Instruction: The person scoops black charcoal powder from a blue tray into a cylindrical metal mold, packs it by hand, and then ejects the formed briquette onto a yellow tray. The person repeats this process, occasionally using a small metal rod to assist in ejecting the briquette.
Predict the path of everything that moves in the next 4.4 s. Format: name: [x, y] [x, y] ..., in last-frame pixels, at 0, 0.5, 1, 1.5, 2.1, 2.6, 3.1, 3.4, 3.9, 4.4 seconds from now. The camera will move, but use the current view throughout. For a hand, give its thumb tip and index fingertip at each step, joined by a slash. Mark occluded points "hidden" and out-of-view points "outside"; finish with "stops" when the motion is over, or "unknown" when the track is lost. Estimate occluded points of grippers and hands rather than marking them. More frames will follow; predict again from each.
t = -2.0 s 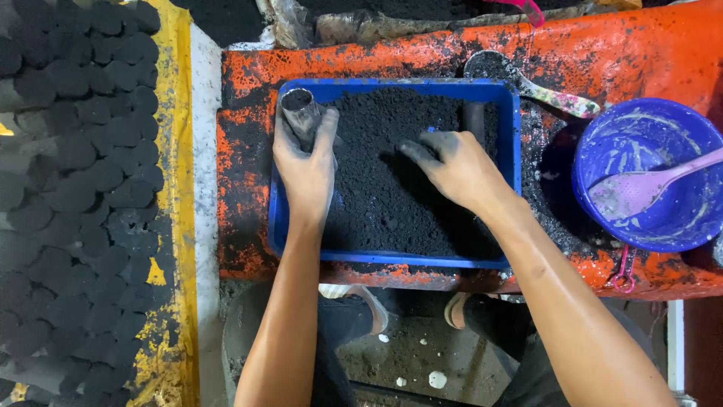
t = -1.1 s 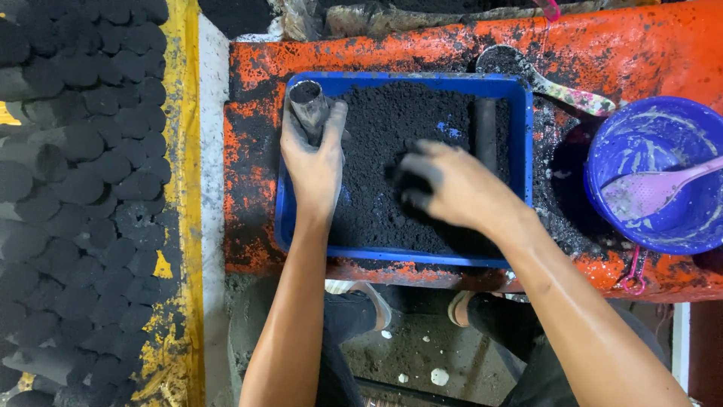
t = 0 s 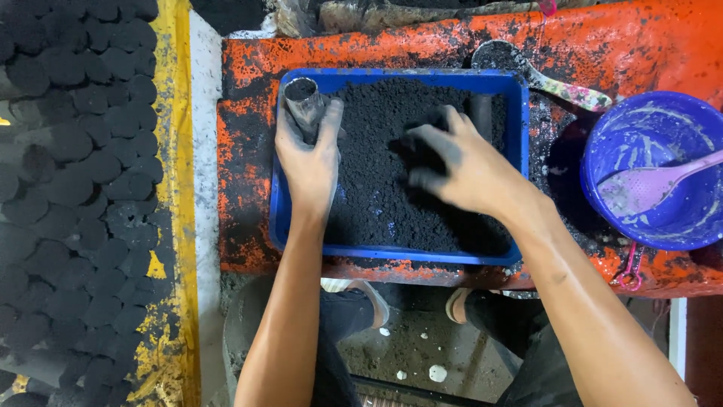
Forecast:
left hand: [340, 98]/[318, 96] [343, 99]/[321, 97] [342, 98]/[323, 98] [343, 99]/[320, 94] [344, 100]/[314, 90] [346, 103]/[322, 96] [345, 101]/[311, 88] [344, 102]/[320, 98] [340, 99]/[317, 93] [335, 103]/[305, 86]
right hand: [404, 178]/[406, 141] [393, 172]/[386, 145] [404, 147]/[414, 160] [398, 166]/[402, 156] [385, 176]/[389, 171] [391, 223]/[376, 201] [404, 190]/[396, 173] [390, 235]/[361, 215] [419, 165]/[417, 149] [421, 189]/[406, 163]

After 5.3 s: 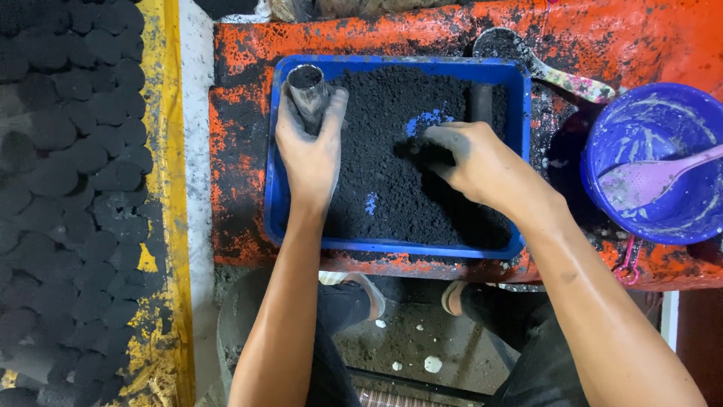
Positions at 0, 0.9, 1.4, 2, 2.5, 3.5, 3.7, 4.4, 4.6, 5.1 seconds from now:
cylindrical metal mold: [310, 95] [311, 96] [311, 95] [312, 96] [311, 95] [316, 97] [316, 97] [327, 100] [322, 97] [314, 95]
left hand: [345, 91]/[319, 81] [351, 93]/[308, 80] [347, 89]/[316, 77] [349, 93]/[321, 82] [349, 90]/[320, 81] [354, 93]/[321, 78] [353, 93]/[319, 80] [357, 97]/[337, 88] [357, 94]/[333, 86] [347, 89]/[322, 83]
right hand: [431, 163]/[420, 141] [443, 178]/[440, 168] [438, 177]/[434, 153] [440, 172]/[442, 166] [429, 172]/[428, 167] [436, 160]/[436, 162] [433, 175]/[427, 144] [470, 233]/[475, 233] [474, 230]/[471, 227] [392, 193]/[389, 165]

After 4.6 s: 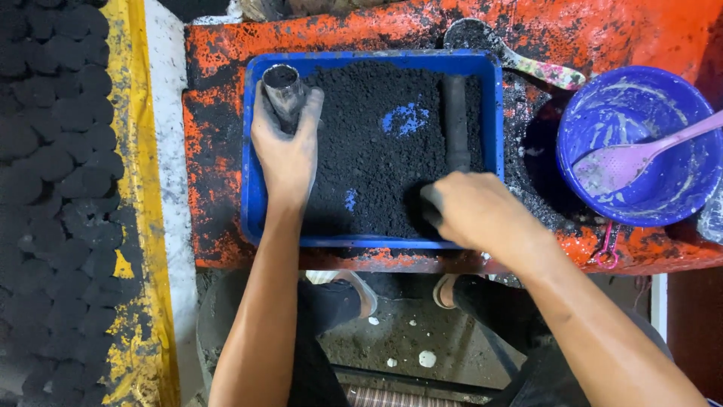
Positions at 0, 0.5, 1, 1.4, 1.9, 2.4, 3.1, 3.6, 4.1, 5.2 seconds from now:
cylindrical metal mold: [286, 94] [276, 92] [272, 92] [277, 91] [281, 92] [280, 94] [304, 197] [329, 216] [347, 217] [328, 214]
left hand: [320, 89]/[297, 83] [309, 84]/[285, 79] [308, 88]/[282, 76] [311, 85]/[286, 77] [318, 84]/[278, 78] [311, 87]/[279, 77] [352, 192]/[297, 167] [371, 212]/[339, 184] [382, 220]/[362, 202] [362, 211]/[346, 209]
right hand: [448, 221]/[446, 218] [368, 188]/[364, 160] [366, 172]/[362, 148] [400, 161]/[393, 132] [361, 149]/[351, 123] [393, 136]/[389, 106] [409, 207]/[395, 165] [425, 210]/[419, 171] [417, 209]/[388, 175] [403, 199]/[410, 195]

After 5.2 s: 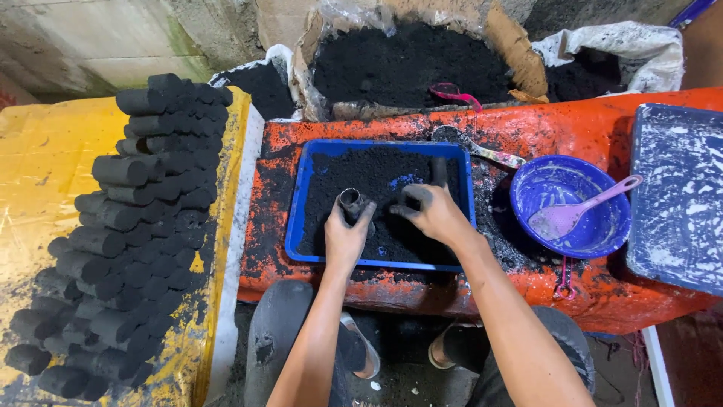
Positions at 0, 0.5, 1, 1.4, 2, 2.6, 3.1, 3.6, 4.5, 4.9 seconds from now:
right hand: [398, 207]/[402, 207] [392, 245]/[393, 240] [393, 242]/[385, 239] [415, 212]/[411, 207] [415, 220]/[411, 211] [415, 241]/[401, 228] [416, 240]/[397, 225] [415, 216]/[409, 205] [393, 244]/[387, 237] [394, 236]/[384, 232]

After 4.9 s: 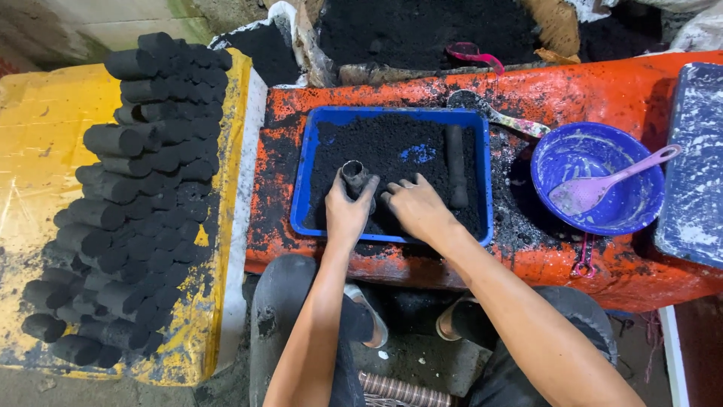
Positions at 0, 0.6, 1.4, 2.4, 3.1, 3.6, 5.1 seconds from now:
right hand: [403, 210]/[392, 206] [393, 212]/[387, 215] [402, 221]/[394, 215] [425, 179]/[423, 178] [411, 216]/[399, 207] [410, 218]/[400, 208] [393, 218]/[387, 215]

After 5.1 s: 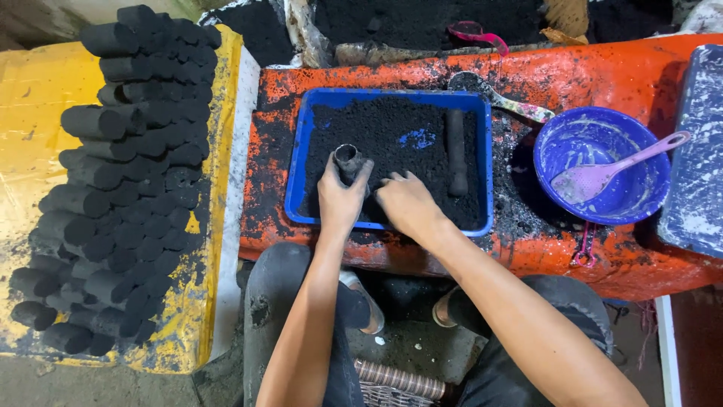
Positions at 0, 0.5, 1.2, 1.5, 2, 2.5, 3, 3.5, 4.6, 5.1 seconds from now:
cylindrical metal mold: [348, 163] [348, 162] [336, 159] [335, 159] [310, 155] [311, 156] [317, 155] [334, 156] [349, 160] [349, 161]
left hand: [370, 161]/[358, 161] [373, 161]/[358, 160] [358, 154]/[346, 158] [359, 153]/[347, 157] [324, 142]/[314, 146] [328, 144]/[315, 144] [333, 142]/[319, 145] [360, 152]/[345, 153] [374, 158]/[356, 156] [373, 157]/[356, 159]
right hand: [390, 205]/[384, 203] [417, 182]/[406, 157] [394, 194]/[389, 191] [419, 166]/[415, 160] [391, 223]/[356, 206] [393, 196]/[371, 184] [408, 150]/[409, 147] [420, 155]/[418, 149] [426, 185]/[413, 162] [424, 165]/[424, 162]

